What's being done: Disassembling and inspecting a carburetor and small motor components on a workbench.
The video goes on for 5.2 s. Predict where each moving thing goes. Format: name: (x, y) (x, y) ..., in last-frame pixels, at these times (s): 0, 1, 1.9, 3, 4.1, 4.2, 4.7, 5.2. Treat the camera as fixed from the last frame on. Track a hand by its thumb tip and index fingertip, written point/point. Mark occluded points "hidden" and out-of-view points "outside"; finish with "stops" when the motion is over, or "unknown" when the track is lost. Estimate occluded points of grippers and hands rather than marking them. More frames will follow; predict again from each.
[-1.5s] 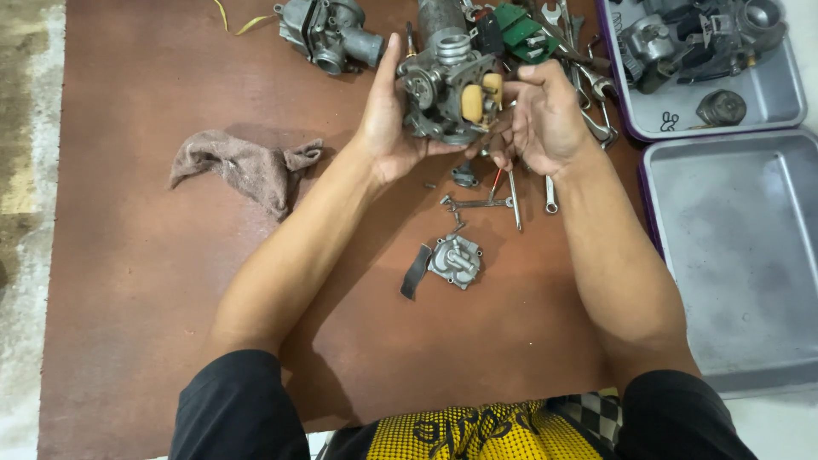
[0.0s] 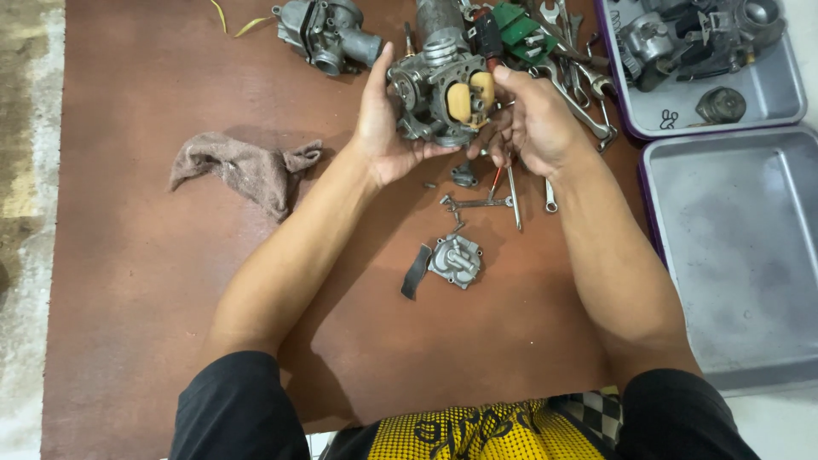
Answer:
carburetor body with yellow floats: (444, 92) (441, 93) (440, 93) (442, 87) (730, 76) (722, 83) (716, 92) (711, 89)
left hand: (385, 49)/(456, 69) (384, 50)/(455, 71) (383, 51)/(454, 70) (384, 51)/(449, 68) (370, 34)/(437, 25) (371, 35)/(437, 28) stops
right hand: (503, 73)/(475, 100) (502, 83)/(472, 108) (499, 90)/(470, 111) (449, 135)/(461, 91) (729, 83)/(746, 65) (729, 87)/(746, 71) (718, 103)/(741, 109) (713, 96)/(741, 110)

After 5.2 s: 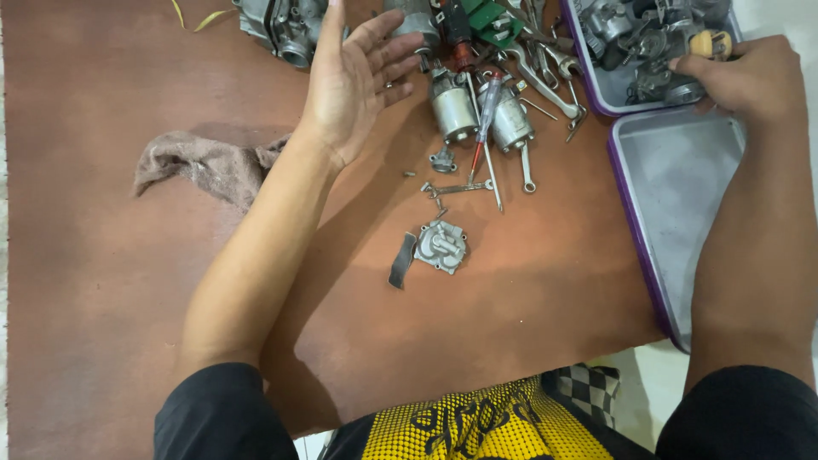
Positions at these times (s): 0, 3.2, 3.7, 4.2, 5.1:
right hand: (681, 69)/(709, 82) (537, 62)/(533, 38) (508, 60)/(506, 43) (493, 76)/(503, 57) (506, 95)/(517, 72)

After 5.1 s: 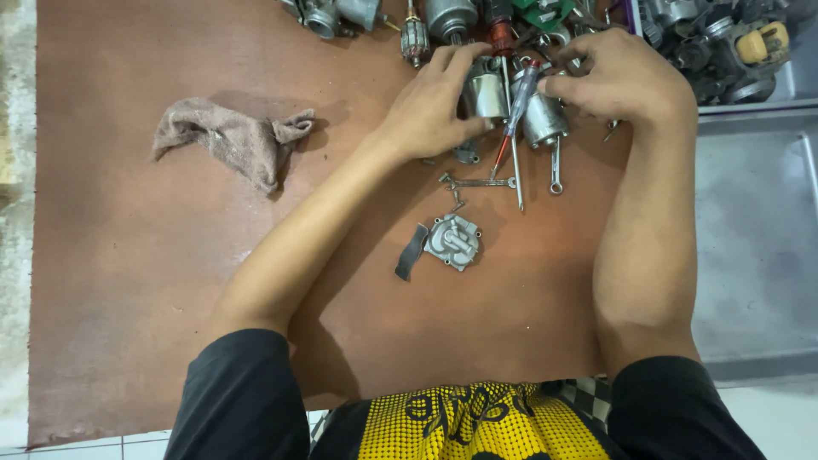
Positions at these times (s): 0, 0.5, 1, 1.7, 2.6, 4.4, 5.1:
silver cylindrical starter motor: (484, 92) (490, 91) (491, 93) (489, 97) (442, 13) (402, 0) outside
left hand: (481, 127)/(483, 44) (481, 133)/(497, 48) (477, 134)/(488, 47) (474, 140)/(489, 57) (452, 38)/(418, 7) (420, 16)/outside (427, 18)/outside
right hand: (554, 92)/(568, 67) (556, 83)/(565, 65) (567, 84)/(573, 63) (575, 81)/(580, 62) (492, 181)/(498, 175) unknown

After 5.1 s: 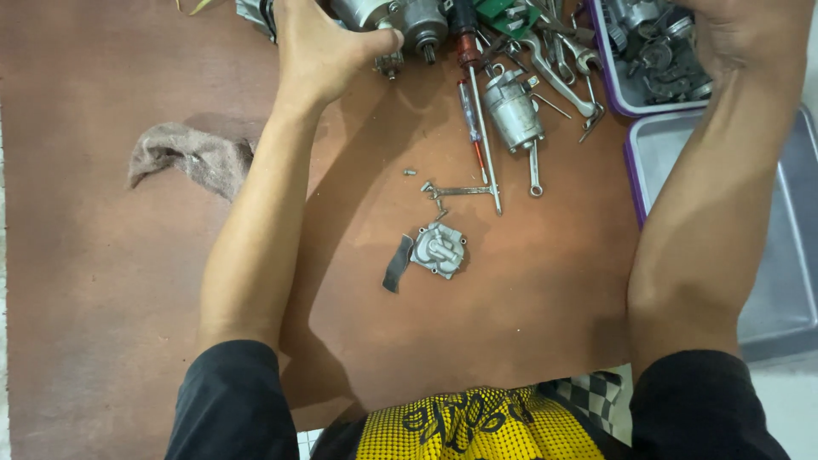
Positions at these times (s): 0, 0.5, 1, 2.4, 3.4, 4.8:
silver cylindrical starter motor: (363, 11) (372, 9) (381, 11) (384, 12) hidden hidden
bunch of small screws: (437, 201) (437, 201) (437, 201) (437, 201) (437, 201) (451, 192)
left hand: (390, 33)/outside (397, 28)/outside (401, 30)/outside (406, 31)/(369, 10) (397, 25)/(374, 29) (379, 104)/(360, 104)

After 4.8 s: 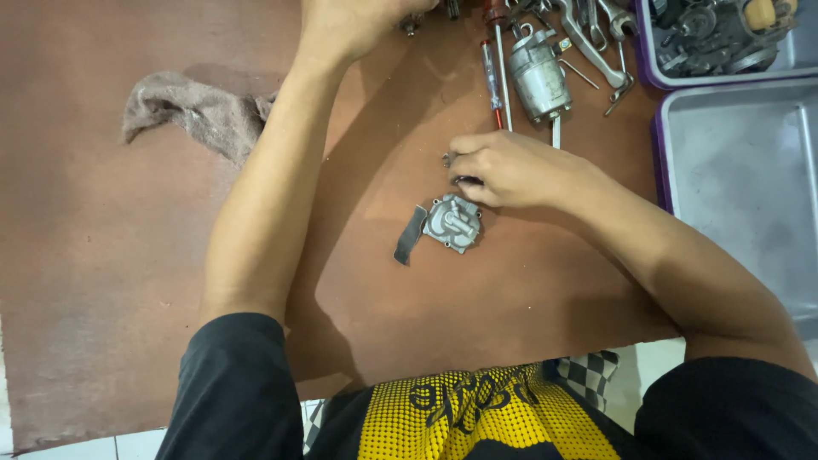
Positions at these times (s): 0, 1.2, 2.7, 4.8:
bunch of small screws: (464, 179) (483, 170) hidden hidden
silver carburetor float bowl cover: (452, 222) (452, 222) (452, 222) (811, 5)
left hand: (388, 79)/(366, 77) outside (430, 3)/outside outside
right hand: (462, 188)/(467, 181) (491, 174)/(487, 172) (683, 60)/(686, 37) (789, 38)/(780, 27)

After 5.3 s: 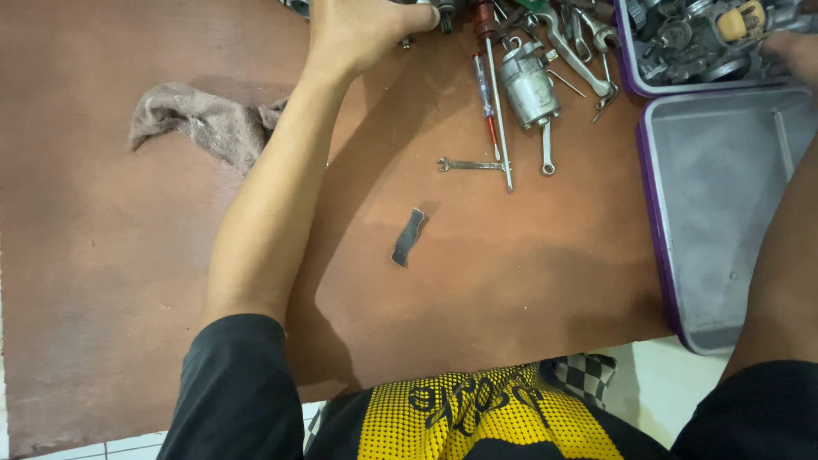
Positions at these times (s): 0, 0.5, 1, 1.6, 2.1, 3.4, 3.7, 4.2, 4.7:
silver cylindrical starter motor: hidden hidden hidden (430, 1) (434, 2) (444, 42) (450, 75) (450, 83) (450, 84)
silver carburetor float bowl cover: (792, 18) (780, 56) hidden hidden hidden hidden hidden hidden hidden
small steel wrench: (472, 165) (472, 165) (472, 165) (472, 165) (465, 160) (459, 146) (462, 148) (466, 154) (469, 156)
left hand: (424, 13)/(400, 10) (430, 14)/(399, 11) (431, 18)/(398, 10) (447, 17)/outside (450, 25)/outside (441, 83)/outside (437, 122)/(445, 31) (433, 127)/(451, 44) (434, 127)/(446, 37)
right hand: (764, 41)/(759, 43) (776, 50)/(770, 49) (793, 54)/(778, 22) (628, 71)/(632, 47) (479, 165)/(486, 159) (478, 155)/(473, 144) (480, 156)/(476, 148) (488, 164)/(482, 152) (493, 166)/(487, 157)

